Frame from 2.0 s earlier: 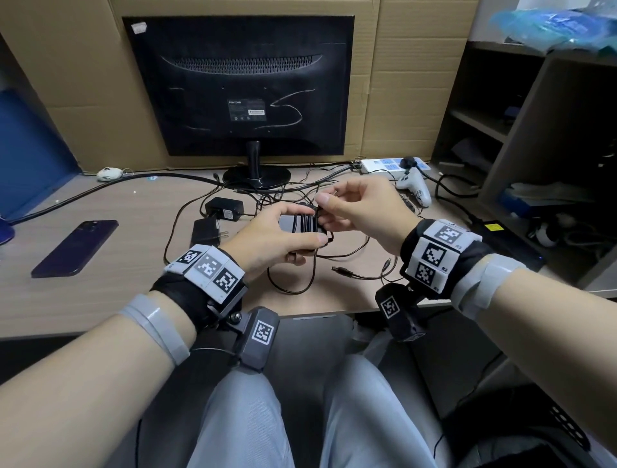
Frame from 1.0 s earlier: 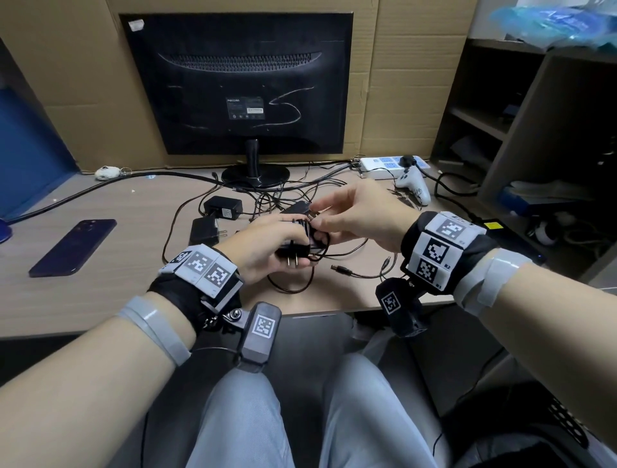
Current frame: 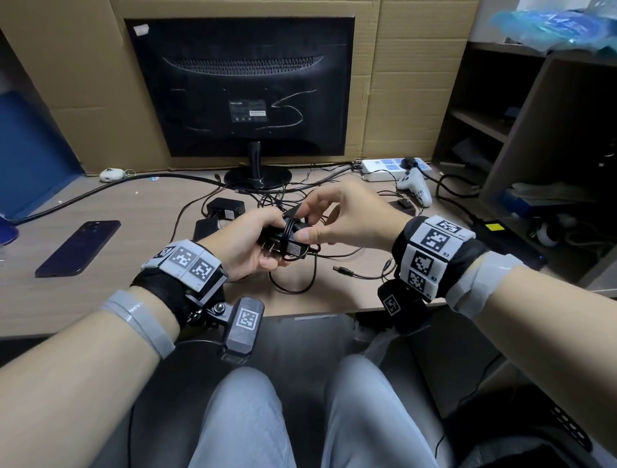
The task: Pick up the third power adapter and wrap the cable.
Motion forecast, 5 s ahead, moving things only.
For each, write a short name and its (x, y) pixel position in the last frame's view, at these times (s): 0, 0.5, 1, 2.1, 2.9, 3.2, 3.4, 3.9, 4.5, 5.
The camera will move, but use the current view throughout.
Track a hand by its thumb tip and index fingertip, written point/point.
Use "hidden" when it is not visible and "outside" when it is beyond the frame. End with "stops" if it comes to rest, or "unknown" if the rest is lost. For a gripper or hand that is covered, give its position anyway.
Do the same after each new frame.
black power adapter with cable: (285, 241) (291, 247) (288, 247) (298, 251) (304, 247) (303, 244) (306, 244) (324, 251) (404, 257) (556, 284)
left hand: (281, 228)/(293, 233) (293, 234)/(297, 238) (288, 233)/(294, 238) (301, 237)/(309, 241) (312, 231)/(320, 235) (321, 251)/(313, 232) (324, 252)/(313, 233) (328, 213)/(322, 234) (410, 229)/(416, 246) (564, 258)/(572, 283)
right hand: (298, 236)/(302, 218) (301, 245)/(316, 235) (300, 240)/(304, 225) (300, 248)/(317, 229) (308, 236)/(322, 226) (309, 228)/(313, 228) (311, 228)/(316, 227) (329, 213)/(338, 212) (414, 218)/(416, 221) (559, 295)/(548, 262)

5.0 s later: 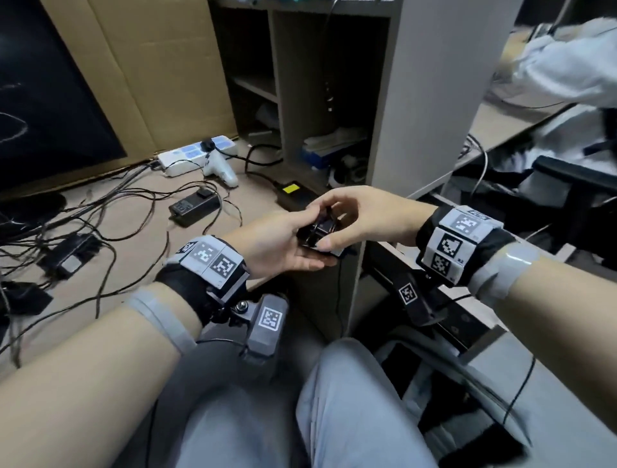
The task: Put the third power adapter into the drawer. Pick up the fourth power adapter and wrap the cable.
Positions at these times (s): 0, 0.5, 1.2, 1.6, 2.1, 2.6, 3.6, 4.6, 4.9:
black power adapter with cable: (321, 233) (431, 228) (427, 213) (415, 213) (415, 212) (421, 207) hidden hidden hidden
left hand: (318, 206)/(337, 224) (391, 240)/(385, 258) (386, 249)/(398, 260) (387, 250)/(395, 263) (385, 251)/(385, 270) (388, 248)/(387, 265) outside outside outside
right hand: (319, 245)/(310, 215) (427, 243)/(429, 221) (434, 227)/(436, 221) (423, 224)/(426, 221) (411, 221)/(423, 210) (432, 222)/(428, 223) (91, 267)/(101, 269) (1, 286)/outside outside

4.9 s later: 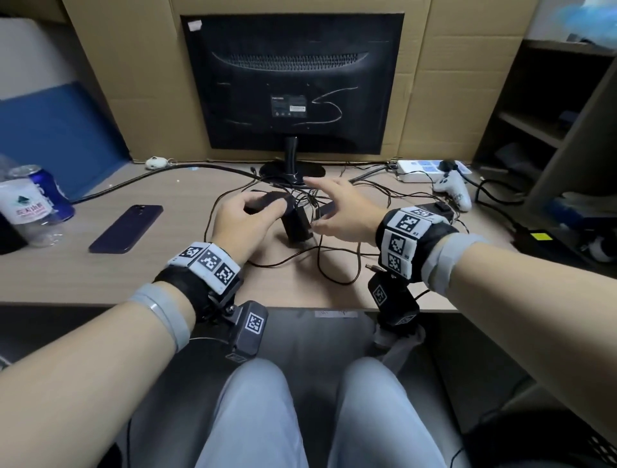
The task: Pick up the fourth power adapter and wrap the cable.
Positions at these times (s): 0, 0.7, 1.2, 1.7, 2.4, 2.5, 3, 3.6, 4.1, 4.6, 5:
black power adapter with cable: (270, 204) (260, 210) (276, 237) (255, 220) (331, 239) (335, 231) (359, 231) (321, 213) (311, 209) (337, 207) (330, 210)
small black power adapter: (296, 224) (299, 223) (305, 199) (288, 232) hidden hidden hidden hidden hidden hidden hidden
left hand: (285, 202)/(279, 205) (264, 219)/(262, 198) (278, 248)/(282, 226) (257, 215)/(257, 205) (339, 260)/(337, 246) (344, 248)/(338, 241) (364, 256)/(378, 240) (336, 227)/(337, 220) (328, 220)/(327, 213) (359, 219)/(359, 214) (348, 223)/(340, 214)
right hand: (312, 228)/(303, 183) (302, 247)/(285, 225) (306, 197)/(299, 187) (293, 208)/(301, 232) (362, 152)/(348, 176) (373, 147)/(353, 176) (396, 146)/(372, 176) (371, 189)/(391, 208) (384, 192)/(406, 197) (364, 204)/(383, 221) (393, 173)/(398, 180)

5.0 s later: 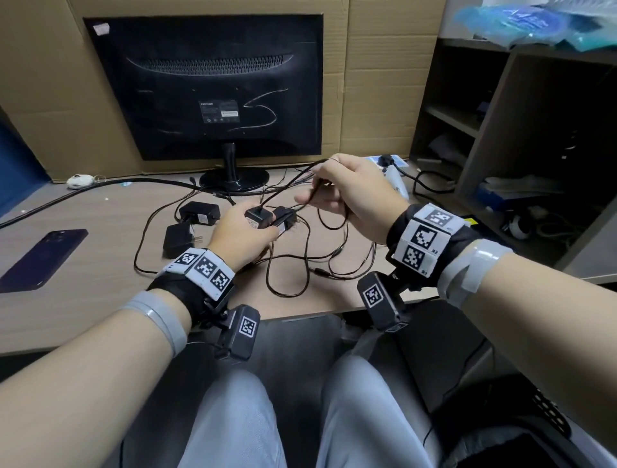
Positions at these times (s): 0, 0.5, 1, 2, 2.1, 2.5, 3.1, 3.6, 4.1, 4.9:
black power adapter with cable: (259, 218) (262, 218) (278, 273) (292, 280) (286, 282) (296, 302) (310, 315) (284, 264) (287, 275) (300, 283)
left hand: (282, 229)/(274, 220) (287, 227)/(276, 220) (301, 275)/(299, 269) (302, 283)/(292, 270) (293, 285)/(286, 274) (304, 332)/(298, 290) (314, 332)/(318, 295) (289, 268)/(280, 254) (310, 287)/(290, 260) (304, 286)/(302, 258)
right hand: (315, 176)/(319, 182) (331, 184)/(312, 169) (326, 213)/(329, 221) (311, 301)/(317, 316) (309, 302)/(320, 318) (304, 263)/(310, 285) (304, 273)/(314, 276) (311, 285)/(316, 287) (301, 259)/(309, 266) (303, 254)/(309, 266)

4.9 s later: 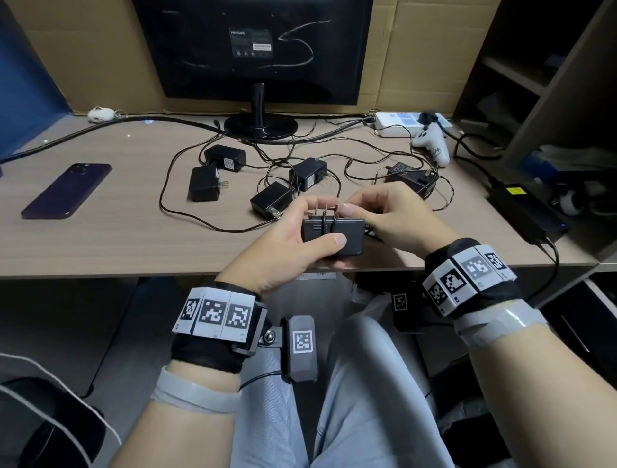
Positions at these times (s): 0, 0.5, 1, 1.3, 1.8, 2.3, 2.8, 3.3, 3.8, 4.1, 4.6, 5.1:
black power adapter with cable: (334, 235) (321, 211) (315, 208) (337, 217) (340, 225) (347, 231) (332, 199) (285, 182) (314, 211) (329, 219) (309, 188) (315, 216)
left hand: (340, 239)/(340, 209) (327, 212)/(319, 197) (324, 209)/(306, 192) (349, 226)/(335, 200) (349, 234)/(341, 211) (359, 242)/(348, 218) (347, 210)/(344, 179) (295, 178)/(283, 167) (330, 227)/(327, 197) (338, 235)/(341, 193) (326, 196)/(316, 174) (327, 237)/(329, 199)
right hand: (338, 206)/(344, 220) (345, 217)/(358, 233) (348, 221)/(352, 222) (352, 205)/(357, 206) (395, 151)/(394, 157) (399, 143)/(390, 129) (357, 201)/(372, 213) (342, 183)/(331, 213) (335, 192)/(347, 187) (348, 180)/(345, 180) (339, 223)/(332, 222) (339, 196)/(341, 201)

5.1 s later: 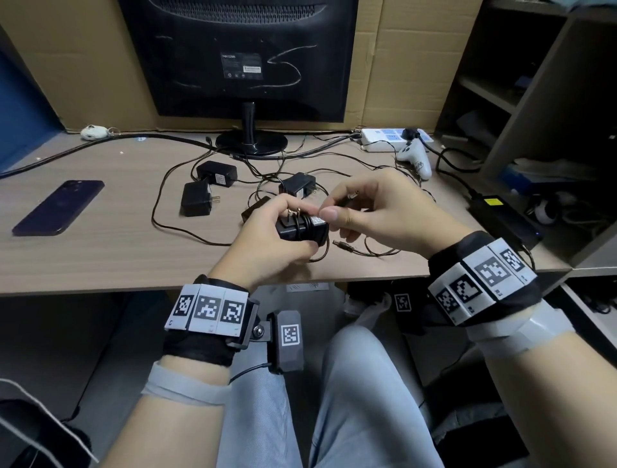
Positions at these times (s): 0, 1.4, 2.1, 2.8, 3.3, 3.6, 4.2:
left hand: (315, 248)/(316, 213) (328, 233)/(322, 198) (321, 238)/(324, 206) (313, 228)/(314, 208) (312, 225)/(313, 208) (306, 220)/(309, 205) (308, 227)/(315, 212)
right hand: (324, 210)/(326, 214) (324, 221)/(340, 214) (324, 214)/(337, 213) (321, 232)/(323, 221) (327, 232)/(325, 223) (319, 223)/(313, 217) (324, 235)/(322, 230)

